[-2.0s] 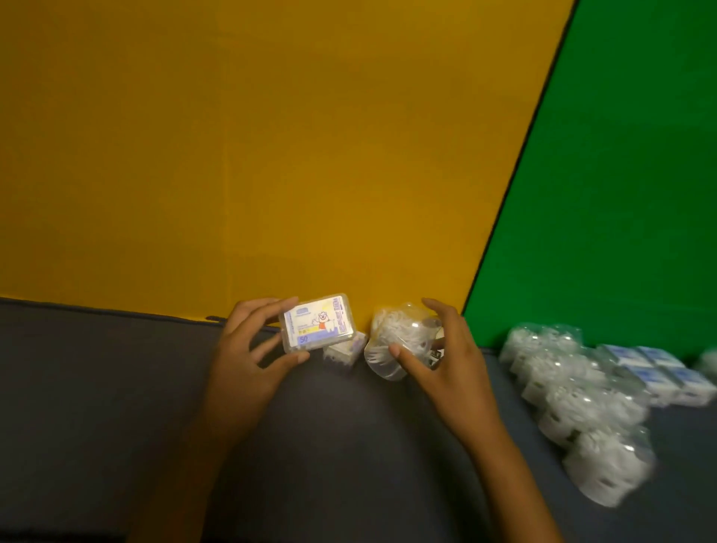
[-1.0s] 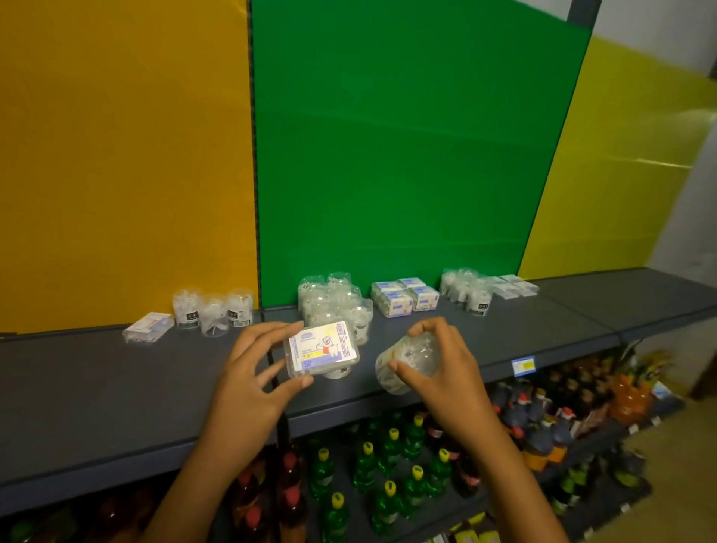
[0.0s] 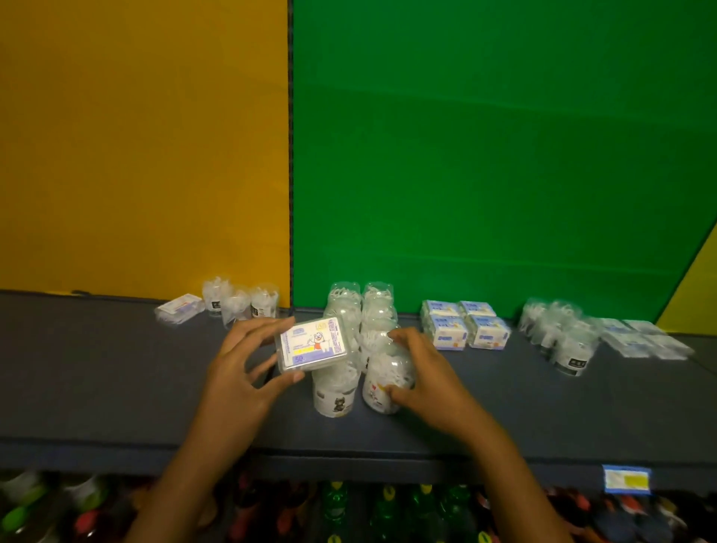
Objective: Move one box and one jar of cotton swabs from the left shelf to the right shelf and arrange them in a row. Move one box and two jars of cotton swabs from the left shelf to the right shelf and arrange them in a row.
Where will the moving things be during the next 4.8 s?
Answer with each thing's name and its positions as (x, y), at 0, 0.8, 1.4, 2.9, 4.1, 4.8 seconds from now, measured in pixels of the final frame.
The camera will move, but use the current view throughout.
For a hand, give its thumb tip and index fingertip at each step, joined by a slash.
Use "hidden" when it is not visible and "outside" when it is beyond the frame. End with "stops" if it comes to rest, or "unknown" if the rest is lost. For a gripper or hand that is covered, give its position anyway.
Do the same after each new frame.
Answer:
flat clear box of cotton swabs: (313, 344) (410, 327) (611, 342) (687, 354) outside hidden
left hand: (299, 374)/(294, 322) (380, 356)/(376, 307) (565, 365)/(553, 321) (646, 372)/(637, 344) (645, 377)/(601, 340) (482, 538)/(407, 493)
right hand: (387, 389)/(386, 335) (442, 365)/(449, 326) (630, 381)/(641, 355) (699, 341)/(693, 322) (685, 360)/(663, 323) (538, 455)/(501, 382)

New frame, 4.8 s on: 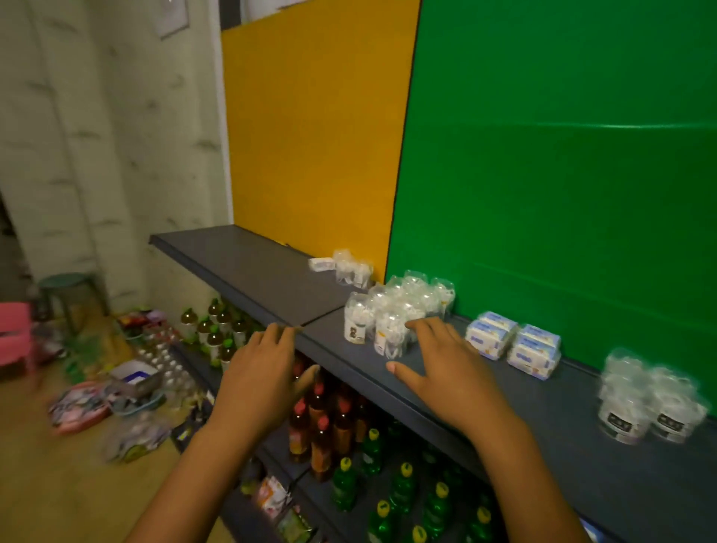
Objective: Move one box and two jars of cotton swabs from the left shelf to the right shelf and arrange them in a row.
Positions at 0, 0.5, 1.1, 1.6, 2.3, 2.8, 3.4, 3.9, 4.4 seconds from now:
flat clear box of cotton swabs: (322, 264) (322, 264) (322, 264) (322, 264) (321, 261) (318, 235) (313, 230) (305, 236) (298, 263)
small cotton swab jar with black label: (346, 273) (346, 273) (346, 273) (346, 273) (346, 273) (345, 270) (345, 262) (345, 257) (354, 298)
left hand: (321, 363)/(301, 323) (257, 291)/(243, 266) (289, 262)/(282, 245) (308, 241)/(308, 228) (318, 263)/(320, 252) (310, 243)/(315, 228) (306, 238)/(309, 220) (294, 246)/(301, 225) (284, 275)/(295, 247)
right hand: (387, 356)/(404, 318) (307, 286)/(322, 260) (321, 259)/(335, 243) (324, 234)/(343, 221) (332, 244)/(346, 241) (328, 247)/(346, 248) (325, 247)/(346, 245) (328, 253)/(340, 231) (333, 304)/(339, 269)

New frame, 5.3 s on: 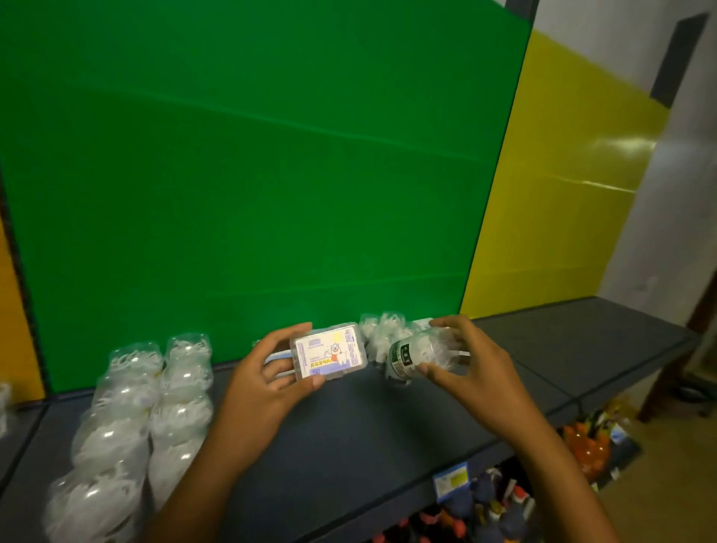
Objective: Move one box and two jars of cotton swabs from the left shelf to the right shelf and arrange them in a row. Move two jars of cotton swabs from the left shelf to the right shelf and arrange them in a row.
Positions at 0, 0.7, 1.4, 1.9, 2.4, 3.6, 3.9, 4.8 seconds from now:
flat clear box of cotton swabs: (328, 352) (420, 326) (422, 343) (445, 324) (508, 314) (522, 333) (522, 333) hidden
small cotton swab jar with black label: (419, 355) (458, 337) (427, 354) (428, 354) (428, 354) (428, 354) (428, 354) hidden
left hand: (322, 383)/(312, 329) (413, 350)/(398, 312) (414, 366)/(396, 334) (436, 347)/(418, 321) (501, 329)/(481, 311) (485, 328)/(463, 314) (451, 344)/(420, 323) outside
right hand: (420, 369)/(431, 328) (469, 348)/(461, 317) (434, 355)/(426, 328) (449, 336)/(443, 317) (504, 315)/(499, 305) (501, 310)/(491, 298) (478, 323)/(465, 302) outside/(194, 471)

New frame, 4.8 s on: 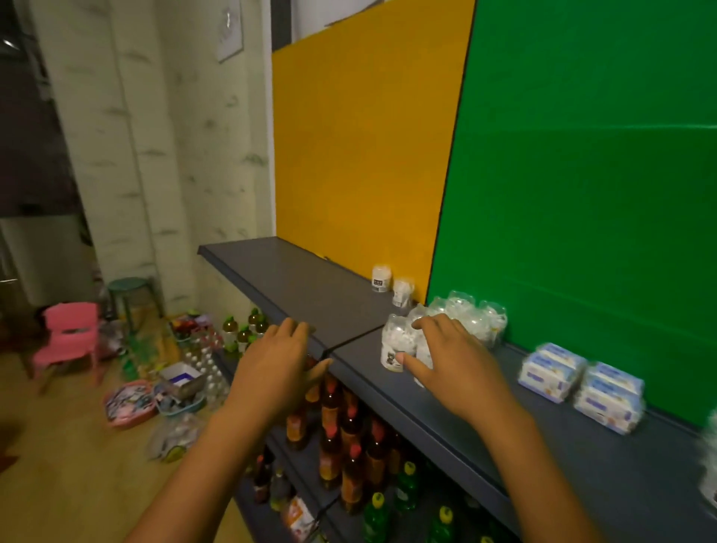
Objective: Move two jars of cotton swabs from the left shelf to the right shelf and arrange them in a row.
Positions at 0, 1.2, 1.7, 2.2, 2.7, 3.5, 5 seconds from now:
small cotton swab jar with black label: (381, 279) (381, 279) (381, 279) (380, 278) (378, 270) (367, 256) (433, 348)
small cotton swab jar with black label: (402, 293) (402, 293) (402, 293) (402, 293) (402, 293) (396, 287) (532, 424)
left hand: (337, 355)/(317, 319) (342, 262)/(342, 248) (360, 263)/(365, 250) (374, 275)/(380, 260) (371, 258)/(376, 249) (359, 244)/(367, 237) (413, 327)/(432, 305)
right hand: (397, 350)/(411, 322) (376, 266)/(395, 255) (369, 269)/(388, 258) (386, 264)/(399, 255) (393, 268)/(403, 259) (382, 284)/(394, 264) (494, 413)/(555, 392)

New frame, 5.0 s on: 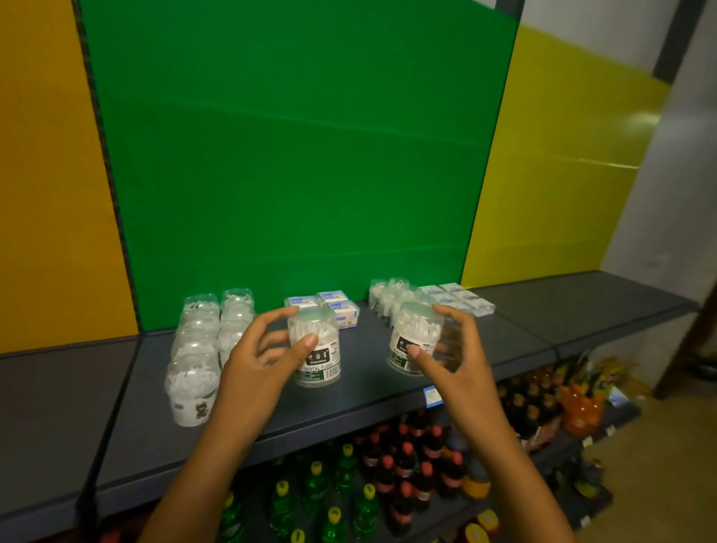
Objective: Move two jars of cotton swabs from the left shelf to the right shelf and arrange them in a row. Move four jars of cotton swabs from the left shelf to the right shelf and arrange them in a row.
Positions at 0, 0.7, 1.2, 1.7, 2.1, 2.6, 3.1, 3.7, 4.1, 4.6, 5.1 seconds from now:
small cotton swab jar with black label: (315, 347) (384, 308) (403, 321) (417, 330) stops
small cotton swab jar with black label: (414, 339) (440, 305) (439, 303) (453, 304) (455, 305) (438, 323) stops
left hand: (312, 339)/(303, 310) (387, 301)/(378, 285) (409, 318)/(399, 301) (429, 331)/(414, 315) (427, 331)/(404, 311) (422, 325)/(408, 304) (414, 319)/(398, 300) (310, 376)/(296, 350) (206, 415)/(186, 388) (182, 365)/(166, 341) (192, 388)/(187, 355)
right hand: (412, 348)/(434, 310) (438, 307)/(453, 282) (442, 305)/(452, 283) (459, 307)/(466, 283) (460, 311)/(465, 285) (445, 330)/(446, 304) (450, 304)/(449, 280) (366, 341)/(364, 310) (279, 367)/(278, 332) (230, 342)/(235, 315) (237, 369)/(228, 341)

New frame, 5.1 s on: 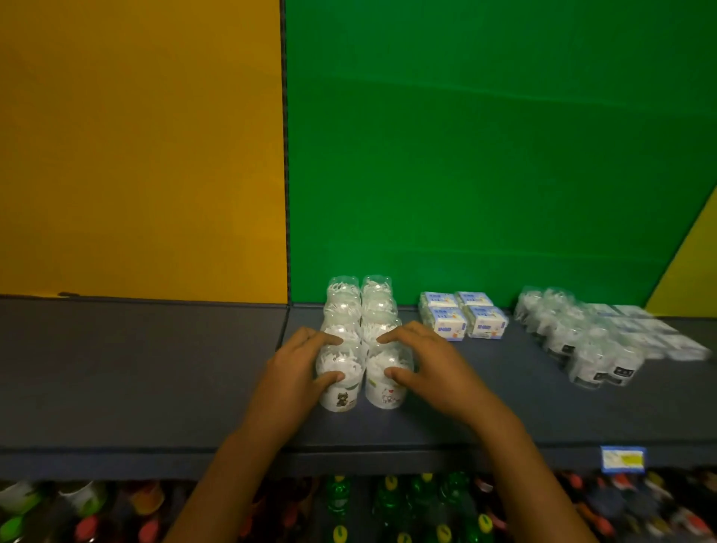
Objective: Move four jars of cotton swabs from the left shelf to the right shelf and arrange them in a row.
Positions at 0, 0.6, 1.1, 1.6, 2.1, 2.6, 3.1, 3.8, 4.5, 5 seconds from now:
left hand: (342, 378)/(340, 343) (329, 326)/(331, 306) (345, 331)/(340, 311) (337, 296)/(334, 281) (345, 302)/(341, 285) (335, 276)/(330, 265) (335, 276)/(336, 267) (333, 282)/(331, 270) (342, 300)/(339, 286) (342, 327)/(341, 307)
right hand: (386, 369)/(379, 337) (376, 318)/(381, 302) (383, 327)/(375, 308) (381, 299)/(386, 284) (380, 304)/(373, 285) (382, 281)/(381, 268) (374, 282)/(371, 271) (380, 287)/(378, 278) (388, 309)/(385, 294) (389, 325)/(384, 307)

